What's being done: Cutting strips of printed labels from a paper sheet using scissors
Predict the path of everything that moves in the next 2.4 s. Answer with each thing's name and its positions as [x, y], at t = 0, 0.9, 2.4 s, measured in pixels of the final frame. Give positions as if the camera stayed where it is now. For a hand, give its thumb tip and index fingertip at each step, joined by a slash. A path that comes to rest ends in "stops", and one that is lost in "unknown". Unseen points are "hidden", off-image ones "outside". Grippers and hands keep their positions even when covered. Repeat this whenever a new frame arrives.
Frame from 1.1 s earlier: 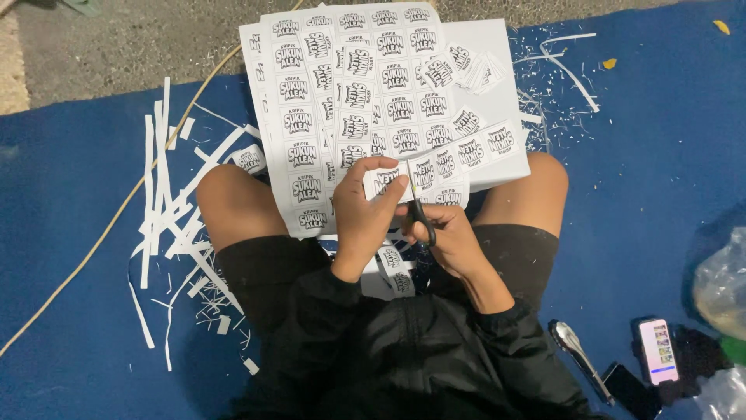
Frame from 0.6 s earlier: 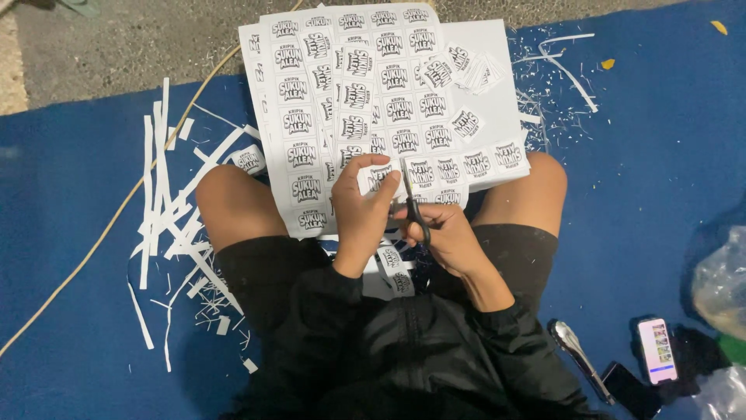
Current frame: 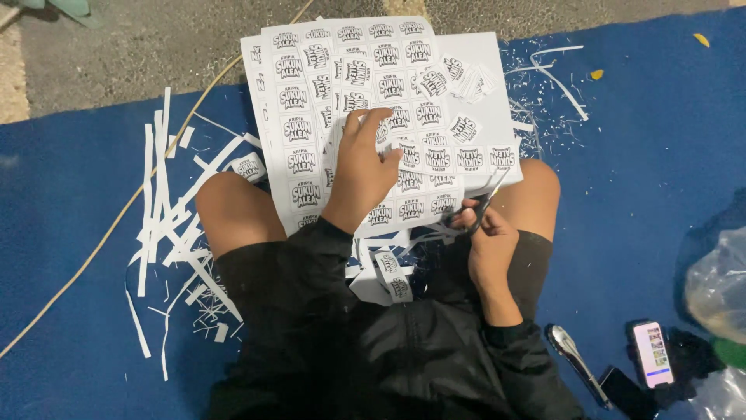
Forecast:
black-handled scissors: [484, 204] [556, 184] [432, 224]
strip of printed labels: [455, 159] [458, 160] [366, 164]
single printed label: [382, 131] [403, 116] [403, 116]
left hand: [395, 153]/[390, 115] [421, 177]/[424, 156] [404, 172]/[391, 162]
right hand: [465, 209]/[466, 200] [528, 171]/[543, 178] [417, 249]/[415, 250]

